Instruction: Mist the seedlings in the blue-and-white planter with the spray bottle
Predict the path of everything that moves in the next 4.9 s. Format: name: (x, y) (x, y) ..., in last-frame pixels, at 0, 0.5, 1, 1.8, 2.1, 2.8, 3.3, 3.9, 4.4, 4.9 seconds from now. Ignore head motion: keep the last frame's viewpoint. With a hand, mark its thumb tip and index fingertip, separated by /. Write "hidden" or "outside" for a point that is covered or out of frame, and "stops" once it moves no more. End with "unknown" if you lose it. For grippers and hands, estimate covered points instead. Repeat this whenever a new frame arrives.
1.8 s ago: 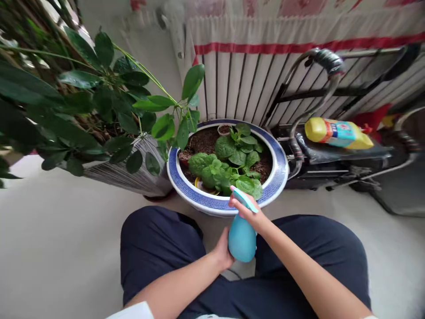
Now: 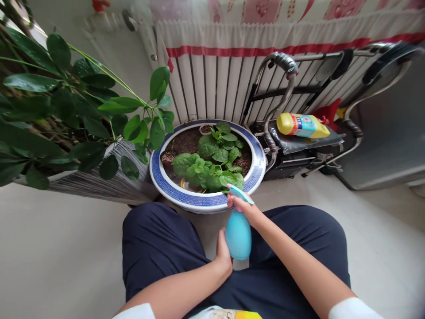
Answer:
light blue spray bottle: (238, 229) (248, 213) (238, 209) (225, 221) (230, 226) (249, 225) (243, 229) (224, 225) (220, 216) (222, 217)
right hand: (229, 197)/(228, 203) (251, 181)/(249, 185) (237, 179)/(235, 180) (215, 193)/(211, 191) (224, 197)/(220, 187) (248, 191)/(243, 194) (240, 194)/(237, 200) (218, 199)/(211, 185) (217, 196)/(215, 198) (227, 210)/(212, 197)

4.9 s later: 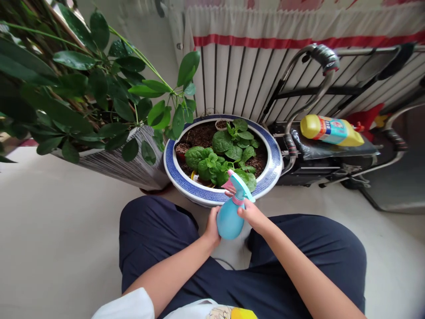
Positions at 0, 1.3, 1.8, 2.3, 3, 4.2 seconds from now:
light blue spray bottle: (231, 214) (210, 224) (211, 221) (215, 222) (220, 218) (234, 204)
left hand: (220, 205)/(228, 206) (214, 203)/(213, 199) (212, 197)/(212, 200) (218, 202)/(218, 202) (224, 200)/(226, 199) (253, 184)/(249, 189)
right hand: (238, 207)/(223, 193) (205, 238)/(211, 213) (207, 236)/(213, 213) (208, 238)/(216, 215) (211, 237)/(221, 213) (222, 211)/(235, 202)

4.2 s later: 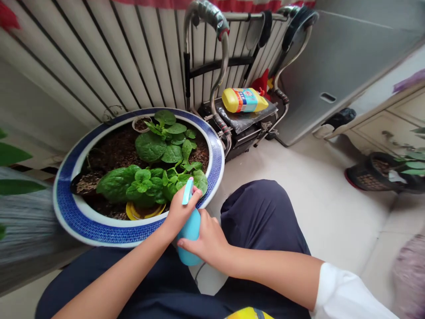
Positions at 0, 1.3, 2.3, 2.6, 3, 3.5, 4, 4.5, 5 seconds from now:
left hand: (200, 191)/(199, 198) (203, 193)/(202, 201) (194, 190)/(196, 196) (195, 191)/(196, 196) (196, 191)/(196, 200) (194, 192)/(196, 195) (194, 193)/(195, 197) (194, 193)/(194, 197) (187, 190)/(188, 192)
right hand: (180, 244)/(192, 217) (177, 253)/(192, 214) (184, 242)/(192, 217) stops

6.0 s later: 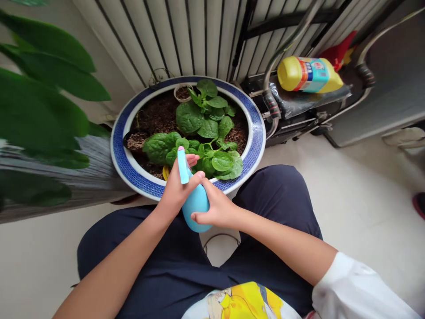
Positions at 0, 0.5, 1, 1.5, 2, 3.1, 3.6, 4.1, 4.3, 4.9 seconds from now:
light blue spray bottle: (195, 200) (197, 199) (210, 191) (219, 186) (213, 210) (219, 200) (214, 213) (233, 216) (245, 217) (254, 205)
left hand: (204, 171)/(196, 157) (200, 169)/(196, 163) (213, 157)/(212, 161) (230, 213)/(206, 161) (223, 225)/(209, 189) (233, 216)/(210, 191) (229, 225)/(207, 207) (247, 233)/(227, 205) (258, 235)/(238, 209) (265, 227)/(247, 195)
right hand: (192, 216)/(191, 187) (194, 213)/(193, 185) (205, 200)/(206, 177) (214, 196)/(220, 172) (198, 189)/(202, 158) (207, 177)/(205, 182) (189, 193)/(187, 183) (221, 188)/(222, 197) (232, 188)/(230, 191) (249, 177)/(246, 182)

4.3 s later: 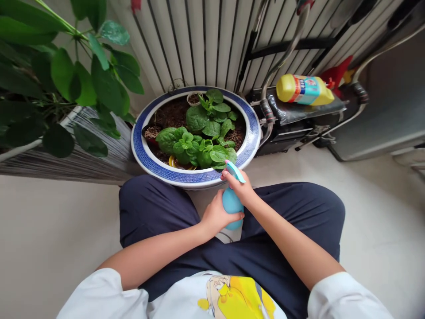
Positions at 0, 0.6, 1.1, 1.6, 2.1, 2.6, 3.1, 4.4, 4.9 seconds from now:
light blue spray bottle: (232, 198) (241, 189) (238, 179) (228, 178) (210, 188) (216, 194) (231, 191) (214, 185) (216, 187)
left hand: (242, 215)/(229, 195) (249, 209)/(237, 183) (245, 198)/(232, 176) (236, 195)/(223, 175) (220, 202)/(203, 185) (227, 210)/(211, 190) (241, 208)/(227, 186) (225, 200)/(212, 182) (227, 202)/(214, 184)
right hand: (223, 172)/(222, 176) (238, 163)/(236, 169) (234, 154)/(232, 160) (220, 152)/(220, 159) (194, 166)/(197, 175) (204, 172)/(207, 180) (223, 167)/(224, 174) (198, 162)/(199, 158) (202, 167)/(202, 162)

